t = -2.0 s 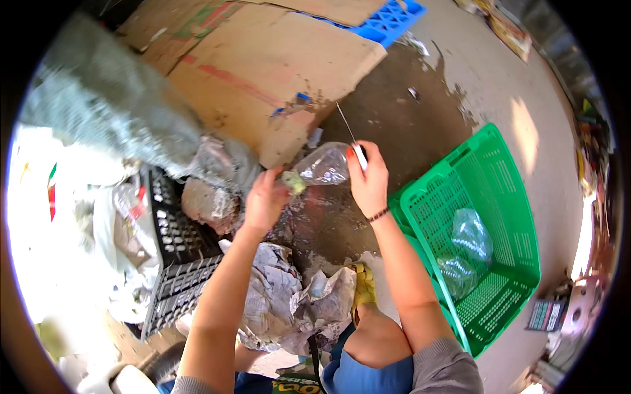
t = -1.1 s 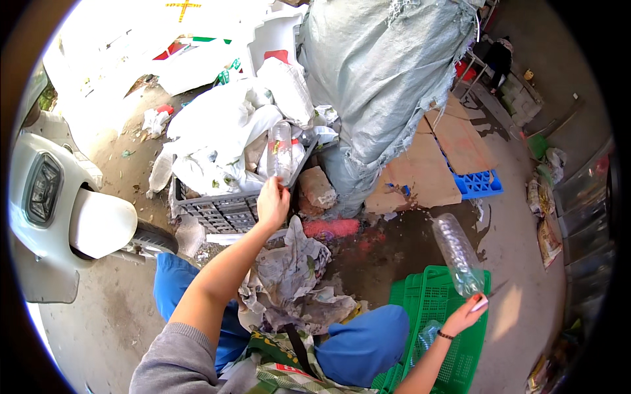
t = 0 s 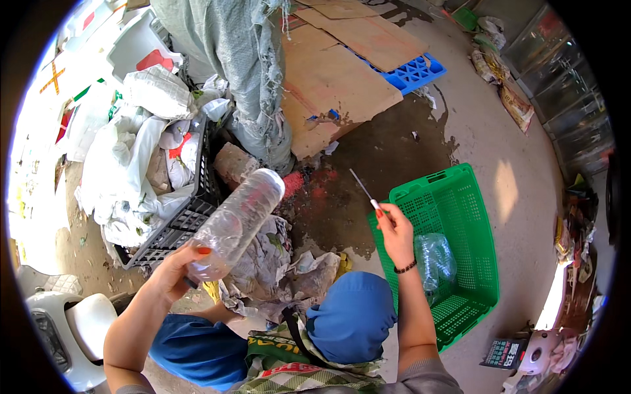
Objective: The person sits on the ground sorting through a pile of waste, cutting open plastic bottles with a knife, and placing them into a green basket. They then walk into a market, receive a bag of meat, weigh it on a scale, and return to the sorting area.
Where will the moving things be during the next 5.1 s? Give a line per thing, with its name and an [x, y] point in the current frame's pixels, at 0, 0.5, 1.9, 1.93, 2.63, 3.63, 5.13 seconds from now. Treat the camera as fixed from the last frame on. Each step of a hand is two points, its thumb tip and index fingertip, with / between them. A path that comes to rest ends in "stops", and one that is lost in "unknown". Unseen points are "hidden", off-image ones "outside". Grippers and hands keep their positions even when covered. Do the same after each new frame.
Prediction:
white-handled knife: [367, 193] [346, 201] [330, 163] [334, 160] [366, 151] [373, 154] [476, 200]
clear plastic bottle: [235, 225] [305, 202] [327, 175] [325, 174] [334, 170] [328, 173] [419, 180]
left hand: [201, 250]/[213, 243] [296, 206]/[301, 212] [321, 178]/[328, 190] [321, 179]/[324, 187] [312, 172]/[318, 165] [310, 175]/[316, 155] [237, 199]/[239, 178]
right hand: [380, 213]/[379, 208] [353, 203]/[352, 202] [335, 170]/[346, 163] [338, 167]/[349, 161] [363, 159]/[365, 162] [365, 161]/[362, 166] [454, 200]/[460, 198]

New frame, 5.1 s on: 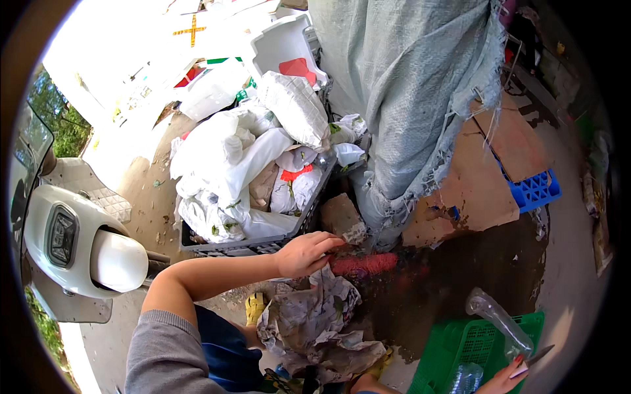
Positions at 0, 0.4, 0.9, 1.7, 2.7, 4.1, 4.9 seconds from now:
white-handled knife: [529, 362] [518, 362] [498, 360] [381, 328] [377, 323] [380, 274] [371, 306]
clear plastic bottle: [498, 321] hidden hidden [456, 378] stops
green-tinted plastic bottle: hidden [217, 153] [216, 152] [340, 309] [334, 327] [356, 315] [347, 315]
thin white plastic bag: [219, 143] [215, 153] [217, 153] [346, 314] [343, 327] [367, 318] [363, 330]
left hand: [332, 264]/[346, 246] [227, 165]/[213, 147] [205, 185]/[195, 161] [332, 310]/[320, 301] [312, 340]/[314, 319] [357, 321]/[358, 300] [339, 306]/[338, 303]

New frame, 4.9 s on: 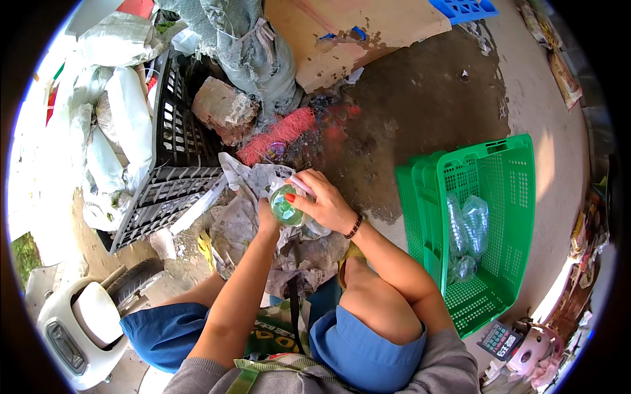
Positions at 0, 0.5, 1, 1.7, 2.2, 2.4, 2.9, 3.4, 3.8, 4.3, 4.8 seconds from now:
white-handled knife: [301, 184] [304, 189] [301, 193] hidden hidden hidden [290, 221] [261, 221] [275, 220] [266, 224] [338, 201]
green-tinted plastic bottle: [287, 205] [291, 213] [293, 223] [226, 225] [136, 222] [157, 229] [197, 218] [206, 224] [191, 220] [196, 211] [240, 190]
thin white plastic bag: [308, 219] [290, 192] [284, 196] [269, 228] [282, 219] [270, 221] [280, 263] stops
white paper wrapper: hidden hidden hidden [258, 243] [189, 221] [193, 222] [224, 208] [264, 199] [260, 209] [259, 220] [295, 216]
left hand: [278, 196]/[277, 193] [299, 226]/[277, 195] [302, 238]/[283, 209] [183, 264]/[156, 249] [112, 252]/[95, 242] [119, 257]/[108, 249] [166, 240]/[154, 239] [165, 244]/[157, 239] [148, 247]/[139, 239] [150, 242]/[151, 232] [197, 208]/[182, 206]
right hand: [291, 199]/[294, 182] [304, 192]/[309, 189] [297, 201]/[298, 193] [310, 241]/[308, 237] [320, 242]/[318, 240] [310, 247]/[307, 234] [314, 220]/[313, 214] [272, 223]/[276, 215] [267, 226]/[274, 215] [261, 238]/[263, 236] [345, 215]/[360, 206]

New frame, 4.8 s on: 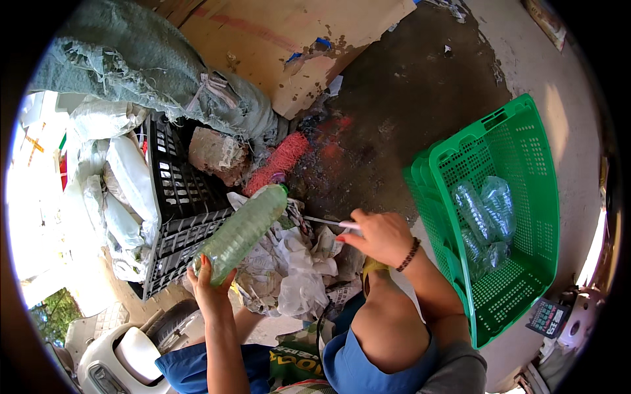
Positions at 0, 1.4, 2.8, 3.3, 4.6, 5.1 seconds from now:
white-handled knife: [335, 224] [359, 127] [389, 87] [400, 85] [385, 114] [409, 78]
green-tinted plastic bottle: [242, 232] [337, 142] [384, 93] [380, 100] [377, 99] [369, 94]
left hand: [203, 259]/[194, 257] [315, 144]/[325, 150] [354, 127]/[358, 107] [358, 136]/[356, 109] [359, 181]/[338, 147] [203, 269]/[199, 252]
right hand: [345, 236]/[360, 223] [360, 147]/[367, 138] [372, 95]/[405, 102] [391, 99]/[404, 93] [384, 127]/[392, 114] [409, 94]/[422, 76]

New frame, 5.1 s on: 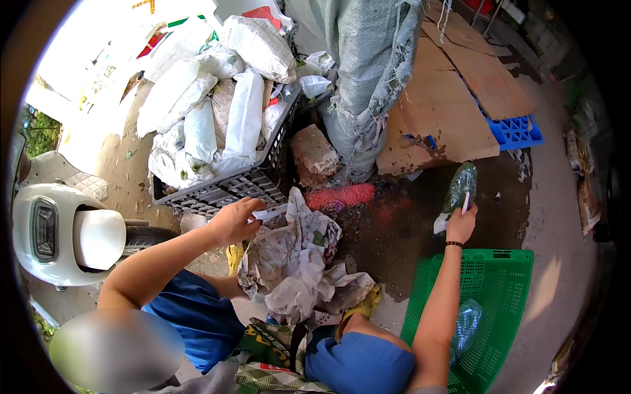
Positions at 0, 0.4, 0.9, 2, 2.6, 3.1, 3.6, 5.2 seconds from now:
white-handled knife: [466, 199] [534, 251] [513, 327] [444, 248] [265, 222] [303, 262] [287, 254] [283, 242]
green-tinted plastic bottle: [457, 195] [525, 248] [449, 339] stops
clear ribbed water bottle: hidden hidden [165, 159] [171, 85] [255, 239] [284, 276] [287, 276] [286, 267]
thin white plastic bag: hidden [158, 171] [161, 160] [166, 85] [232, 257] [276, 287] [277, 299] [275, 297]
left hand: [256, 223]/[263, 208] [207, 194]/[208, 182] [184, 153]/[181, 149] [170, 105]/[159, 83] [261, 250]/[268, 214] [285, 287]/[284, 270] [286, 274]/[284, 275] [283, 268]/[280, 269]
right hand: [461, 208]/[474, 203] [527, 259]/[543, 251] [504, 333]/[513, 329] [433, 266]/[431, 255] [272, 249]/[271, 226] [303, 272]/[303, 271] [296, 269]/[300, 266] [295, 259]/[299, 256]

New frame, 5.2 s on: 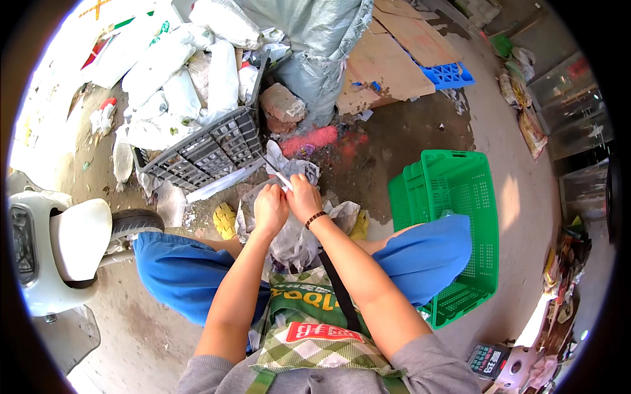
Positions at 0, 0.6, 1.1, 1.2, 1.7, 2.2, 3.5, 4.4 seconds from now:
white-handled knife: [279, 175] [305, 166] [346, 189] [328, 190] [302, 194] [274, 187] [318, 180] [368, 182]
clear ribbed water bottle: [287, 197] [293, 202] [273, 208] [271, 207] [273, 204] [275, 205] [307, 214] [337, 208]
thin white plastic bag: [289, 222] [297, 219] [296, 235] stops
white paper wrapper: hidden hidden [273, 208] [271, 207] [273, 204] [275, 205] [303, 215] [335, 208]
left hand: [285, 198]/[283, 200] [293, 199]/[288, 201] [258, 215]/[253, 216] [253, 212]/[249, 213] [262, 209]/[256, 205] [282, 209]/[264, 193] [289, 217]/[291, 206] [298, 195]/[312, 208]
right hand: [293, 189]/[296, 185] [302, 179]/[304, 179] [345, 202]/[345, 201] [328, 202]/[330, 202] [299, 205]/[299, 199] [284, 197]/[281, 190] [309, 192]/[315, 197] [355, 210]/[367, 203]

